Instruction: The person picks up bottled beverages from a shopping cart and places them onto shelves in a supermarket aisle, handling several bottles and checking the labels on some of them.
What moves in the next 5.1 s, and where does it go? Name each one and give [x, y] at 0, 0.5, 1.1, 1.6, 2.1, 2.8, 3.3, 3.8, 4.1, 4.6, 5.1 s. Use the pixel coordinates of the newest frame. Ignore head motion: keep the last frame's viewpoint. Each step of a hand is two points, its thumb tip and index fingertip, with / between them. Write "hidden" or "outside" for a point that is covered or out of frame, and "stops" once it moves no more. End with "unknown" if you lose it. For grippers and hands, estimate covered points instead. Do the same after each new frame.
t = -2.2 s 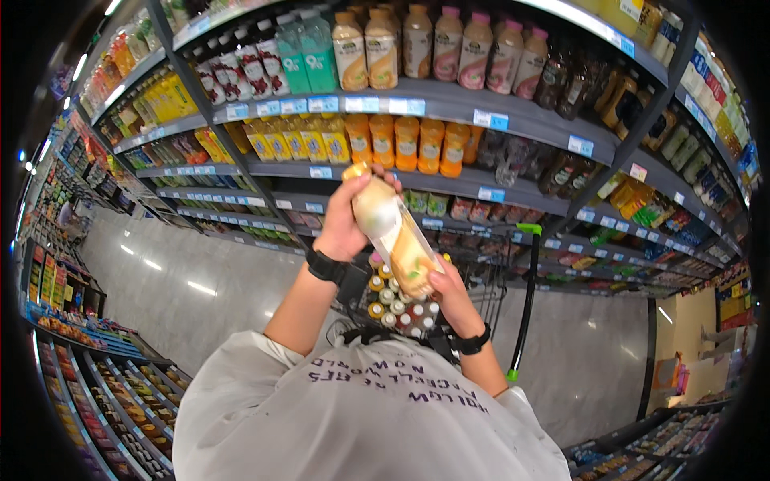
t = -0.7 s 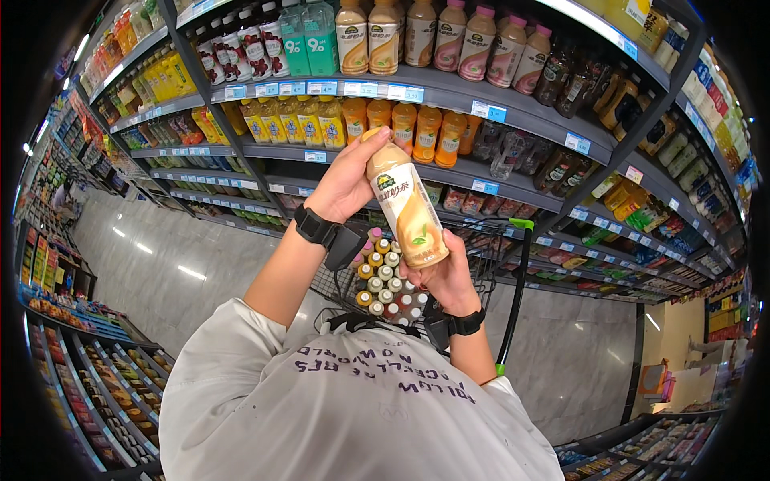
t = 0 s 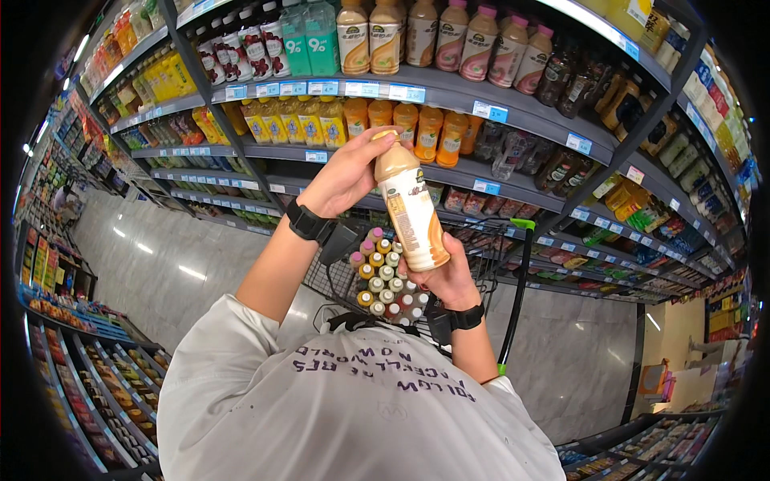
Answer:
orange-capped milk tea bottle: [409, 204] [417, 108] [416, 43] [411, 50] hidden hidden hidden hidden hidden hidden [416, 51]
pink-capped milk tea bottle: [367, 248] [367, 248] [367, 248] [367, 248] [367, 248] [367, 248] [367, 248] [361, 249] [349, 244] [317, 208] [346, 218]
pink-capped milk tea bottle: [356, 260] [356, 260] [356, 260] [356, 260] [356, 260] [356, 260] [354, 260] [347, 260] [341, 257] [286, 208] [345, 186]
left hand: [390, 135]/[401, 132] [425, 117]/[420, 72] [415, 34]/[424, 5] [408, 37]/[412, 17] [274, 236]/[277, 233] [273, 255]/[277, 252] [297, 258]/[302, 255] [307, 262]/[312, 258] [302, 258]/[306, 252] [327, 241]/[346, 206] [334, 231]/[384, 238]
right hand: [448, 230]/[404, 229] [410, 164]/[431, 121] [403, 77]/[427, 65] [410, 75]/[435, 65] [363, 255]/[369, 247] [363, 273]/[378, 251] [367, 259]/[386, 250] [364, 258]/[372, 252] [358, 258]/[360, 252] [332, 222]/[321, 200] [387, 165]/[371, 146]

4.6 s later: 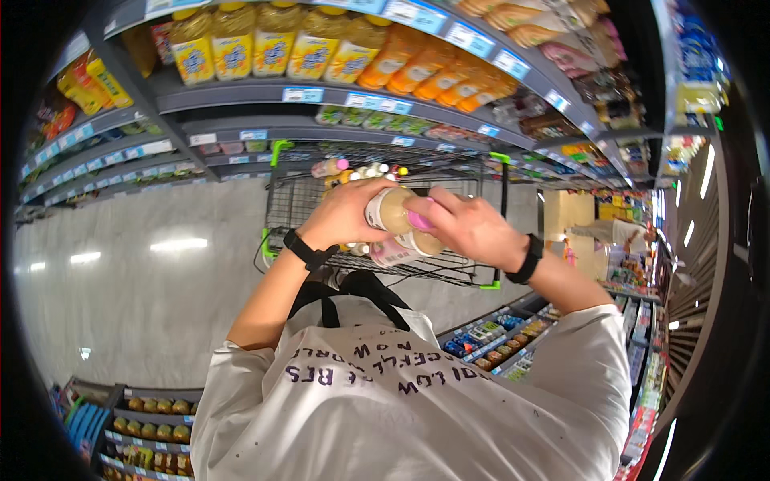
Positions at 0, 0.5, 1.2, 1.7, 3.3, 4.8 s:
pink-capped milk tea bottle: [395, 210] [490, 246] [534, 221] [523, 226] [504, 226] [501, 226]
pink-capped milk tea bottle: [403, 247] [569, 262] [564, 226] [545, 237] [536, 241] [527, 234]
left hand: [388, 236]/[396, 184] [480, 261]/[497, 243] [543, 227]/[533, 202] [527, 233]/[517, 206] [508, 227]/[496, 216] [505, 223]/[496, 215]
right hand: [427, 229]/[412, 205] [552, 202]/[542, 179] [553, 226]/[544, 207] [541, 237]/[527, 218] [531, 235]/[516, 226] [524, 230]/[507, 219]

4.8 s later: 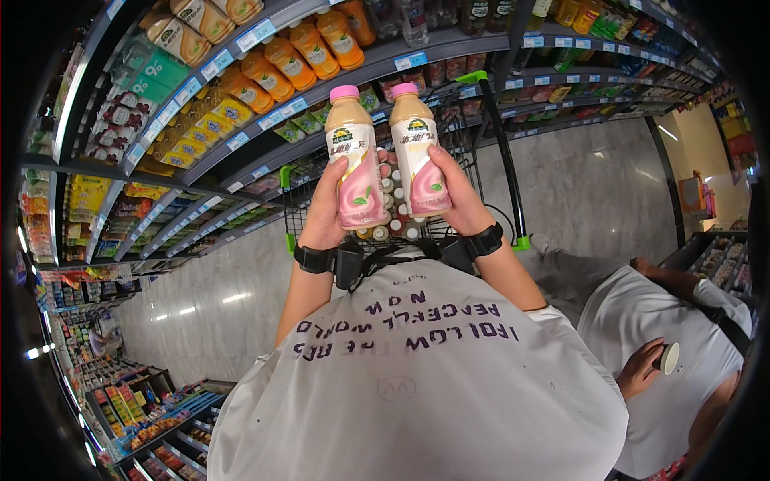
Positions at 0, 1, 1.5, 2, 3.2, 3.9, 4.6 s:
pink-capped milk tea bottle: [354, 160] [350, 167] [341, 166] [331, 166] [309, 158] outside outside
pink-capped milk tea bottle: [419, 153] [417, 160] [420, 158] [432, 154] [384, 150] outside outside
left hand: [343, 155]/[372, 149] [326, 162]/[366, 155] [314, 161]/[357, 153] [301, 160]/[353, 146] [302, 154]/[321, 138] outside outside
right hand: [433, 148]/[410, 145] [434, 150]/[401, 154] [442, 146]/[404, 152] [450, 141]/[405, 147] [385, 152]/[380, 133] outside outside

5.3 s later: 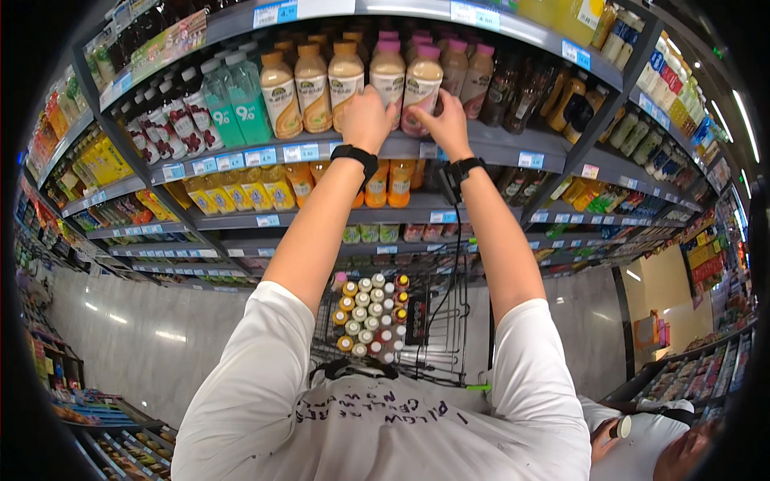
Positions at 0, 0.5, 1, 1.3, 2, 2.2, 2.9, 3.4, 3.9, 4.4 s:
pink-capped milk tea bottle: [340, 281] [340, 281] [340, 281] [338, 281] [287, 279] [298, 273] [333, 317] [317, 365] [269, 394] [256, 422]
left hand: [393, 103]/[373, 102] [327, 198]/[326, 188] [297, 317]/[299, 317] [284, 327]/[289, 327] [298, 297]/[302, 269] [293, 266]/[311, 255] [306, 277]/[336, 273] [282, 338]/[308, 326] [237, 355]/[264, 353] [228, 381]/[253, 384]
right hand: [411, 110]/[436, 87] [430, 151]/[447, 140] [339, 297]/[343, 290] [340, 283]/[345, 277] [290, 279]/[298, 261] [313, 297]/[329, 280] [335, 370]/[365, 337] [330, 411]/[348, 379] [278, 436]/[300, 411] [261, 458]/[283, 440]

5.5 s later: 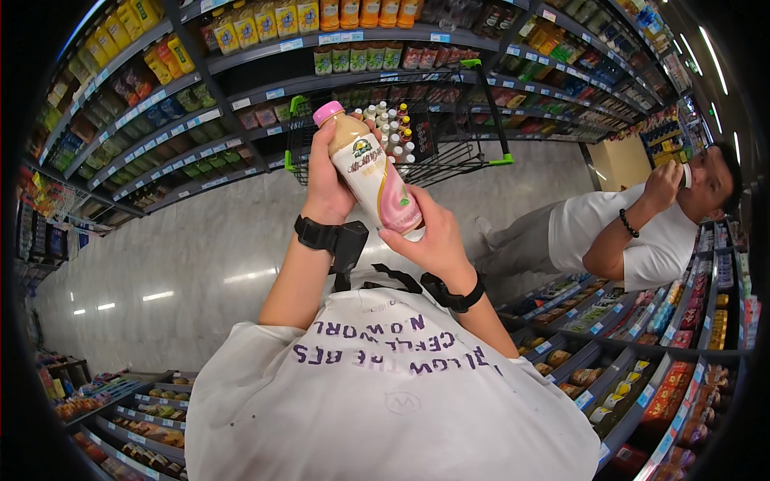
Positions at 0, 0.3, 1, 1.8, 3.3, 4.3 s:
pink-capped milk tea bottle: [369, 170] [374, 179] [371, 182] [367, 185] [356, 190] [388, 92]
left hand: [331, 121]/[358, 119] [334, 124]/[364, 121] [334, 130]/[353, 133] [330, 136]/[340, 141] [324, 145]/[331, 147] [401, 82]/[402, 74]
right hand: [383, 234]/[403, 189] [414, 220]/[394, 209] [384, 237]/[399, 197] [403, 211]/[399, 197] [409, 193]/[381, 224] [380, 146]/[390, 121]

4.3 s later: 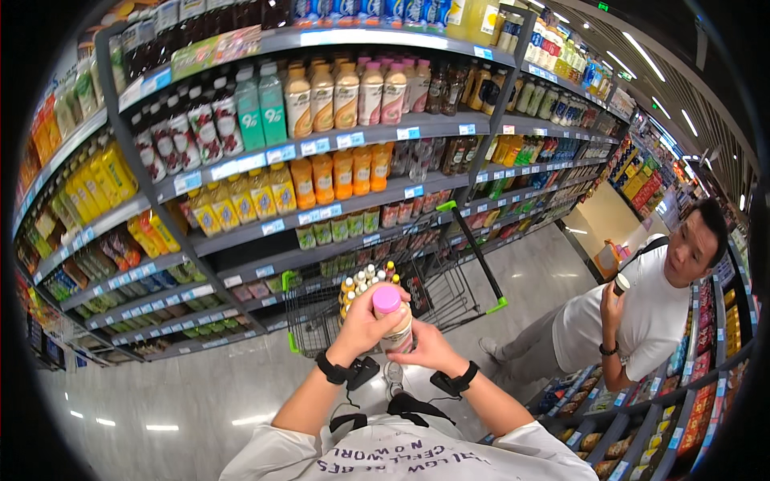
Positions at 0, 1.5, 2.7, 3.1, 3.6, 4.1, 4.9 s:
pink-capped milk tea bottle: [392, 320] hidden hidden hidden [411, 96] [411, 96] hidden
yellow bottle with blue label and white cap: hidden [353, 272] [314, 285] [292, 246] [328, 211] [462, 264] [519, 344]
right hand: [390, 356]/[393, 325] [411, 119]/[419, 112] [335, 307]/[340, 296] [338, 280]/[341, 275] [356, 282]/[364, 268] [453, 314]/[453, 289] [496, 379]/[484, 361]

